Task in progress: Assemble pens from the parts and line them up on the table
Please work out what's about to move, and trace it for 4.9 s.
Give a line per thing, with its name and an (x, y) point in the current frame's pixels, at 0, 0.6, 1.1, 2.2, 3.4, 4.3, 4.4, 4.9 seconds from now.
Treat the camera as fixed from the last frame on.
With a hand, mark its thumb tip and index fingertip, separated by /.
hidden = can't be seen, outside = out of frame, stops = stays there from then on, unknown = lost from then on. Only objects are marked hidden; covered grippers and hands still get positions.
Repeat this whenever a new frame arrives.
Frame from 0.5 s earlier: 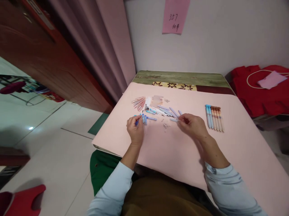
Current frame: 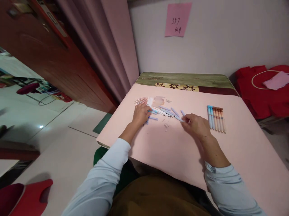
light blue pen top section: (153, 113) (153, 113) (153, 113) (153, 113) (153, 116) (147, 125) (150, 126) (152, 126)
left hand: (149, 112)/(151, 111) (153, 112)/(155, 112) (154, 115)/(157, 114) unknown
right hand: (184, 123)/(183, 121) (181, 118)/(182, 120) (184, 119)/(190, 118) (185, 115)/(186, 115) (159, 113)/(159, 113) (174, 127)/(174, 129) (177, 129)/(177, 130) (169, 118)/(167, 119)

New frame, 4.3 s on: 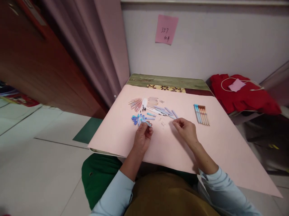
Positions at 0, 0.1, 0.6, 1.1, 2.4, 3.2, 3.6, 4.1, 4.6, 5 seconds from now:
light blue pen top section: (148, 124) (151, 124) (153, 124) (154, 124) (152, 124) (151, 126) (150, 127) (150, 127) (152, 126) (151, 125)
left hand: (148, 124)/(149, 124) (150, 123)/(152, 123) (154, 124)/(155, 123) (156, 124)/(157, 123) (152, 124)/(153, 123) (152, 126)/(153, 125) (151, 128)/(152, 128) (148, 126)/(150, 128) (151, 126)/(152, 125) (152, 126)/(152, 123)
right hand: (173, 124)/(172, 126) (175, 125)/(174, 127) (167, 117)/(164, 117) (164, 117)/(164, 118) (166, 117)/(167, 119) (160, 129)/(159, 130) (155, 131)/(156, 130) (173, 116)/(173, 118) (169, 120)/(168, 122) (168, 120)/(167, 122)

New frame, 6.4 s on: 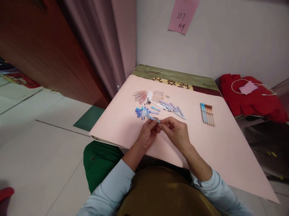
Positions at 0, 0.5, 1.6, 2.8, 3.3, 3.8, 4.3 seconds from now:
light blue pen top section: (154, 120) (153, 118) (157, 119) (147, 112) (152, 118) (146, 113) (146, 107)
left hand: (157, 121)/(157, 119) (152, 117)/(154, 118) (157, 118)/(157, 120) (145, 114)/(149, 112) (152, 118)/(153, 117) (145, 115)/(146, 113) (141, 107)/(144, 105)
right hand: (160, 125)/(161, 124) (184, 112)/(183, 113) (165, 122)/(162, 121) (186, 115)/(185, 115) (182, 115)/(182, 115) (166, 108)/(166, 108) (162, 108)/(163, 108)

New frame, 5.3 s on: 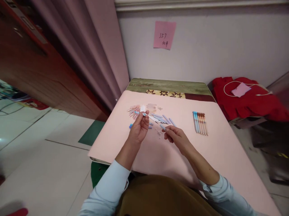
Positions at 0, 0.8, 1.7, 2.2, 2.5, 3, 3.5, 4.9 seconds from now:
pale blue pen barrel: (164, 128) (167, 128) (169, 130) (168, 130) (168, 130) (169, 134) (164, 134) (171, 128)
light blue pen top section: (144, 114) (151, 115) (151, 120) (154, 121) (153, 121) (155, 124) (155, 126) (166, 121)
white ink refill: (154, 120) (159, 121) (159, 125) hidden hidden hidden hidden hidden
left hand: (142, 113)/(144, 112) (150, 114)/(152, 114) (155, 120)/(156, 121) (160, 122)/(160, 123) (160, 122)/(159, 123) (161, 125)/(161, 126) (161, 127)/(160, 129) (151, 127)/(149, 126)
right hand: (165, 128)/(164, 133) (167, 127)/(165, 132) (167, 131)/(168, 130) (167, 129)/(167, 129) (164, 132)/(168, 127) (166, 134)/(170, 134) (162, 137)/(165, 135) (170, 130)/(169, 129)

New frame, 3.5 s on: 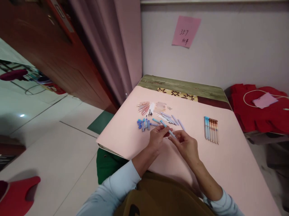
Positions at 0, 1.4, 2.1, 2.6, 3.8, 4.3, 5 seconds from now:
pale blue pen barrel: (172, 134) (179, 128) (182, 132) (182, 132) (179, 135) stops
light blue pen top section: (163, 124) (176, 121) (180, 119) (179, 120) (174, 122) stops
left hand: (170, 126)/(169, 128) (160, 125)/(157, 123) (167, 137)/(168, 134) (169, 129)/(170, 129) (147, 131)/(141, 120) (144, 115)/(145, 115) (147, 112)/(146, 111)
right hand: (170, 137)/(173, 135) (178, 130)/(177, 130) (182, 127)/(180, 127) (181, 128)/(180, 128) (177, 130)/(177, 128) stops

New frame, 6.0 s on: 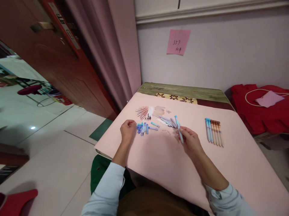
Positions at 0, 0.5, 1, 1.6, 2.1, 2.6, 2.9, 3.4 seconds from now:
pale blue pen barrel: (181, 135) (178, 138) (174, 143) (174, 142) (179, 139) (179, 139) (180, 139) (181, 135)
light blue pen top section: (177, 122) (176, 124) (166, 128) (168, 129) (174, 125) (173, 125) (173, 126) (180, 120)
small white clicker piece: (136, 124) (134, 128) (164, 124) hidden hidden hidden hidden hidden
left hand: (135, 123)/(135, 122) (134, 128)/(134, 127) (170, 128)/(169, 129) (164, 130)/(161, 126) (137, 135)/(138, 133) (139, 133)/(138, 133) (138, 127)/(136, 126) (136, 134)/(136, 132)
right hand: (179, 129)/(178, 129) (177, 131)/(177, 131) (171, 137)/(170, 135) (172, 136)/(171, 137) (177, 132)/(175, 132) (176, 130)/(174, 132) (177, 130)/(175, 130) (181, 129)/(180, 127)

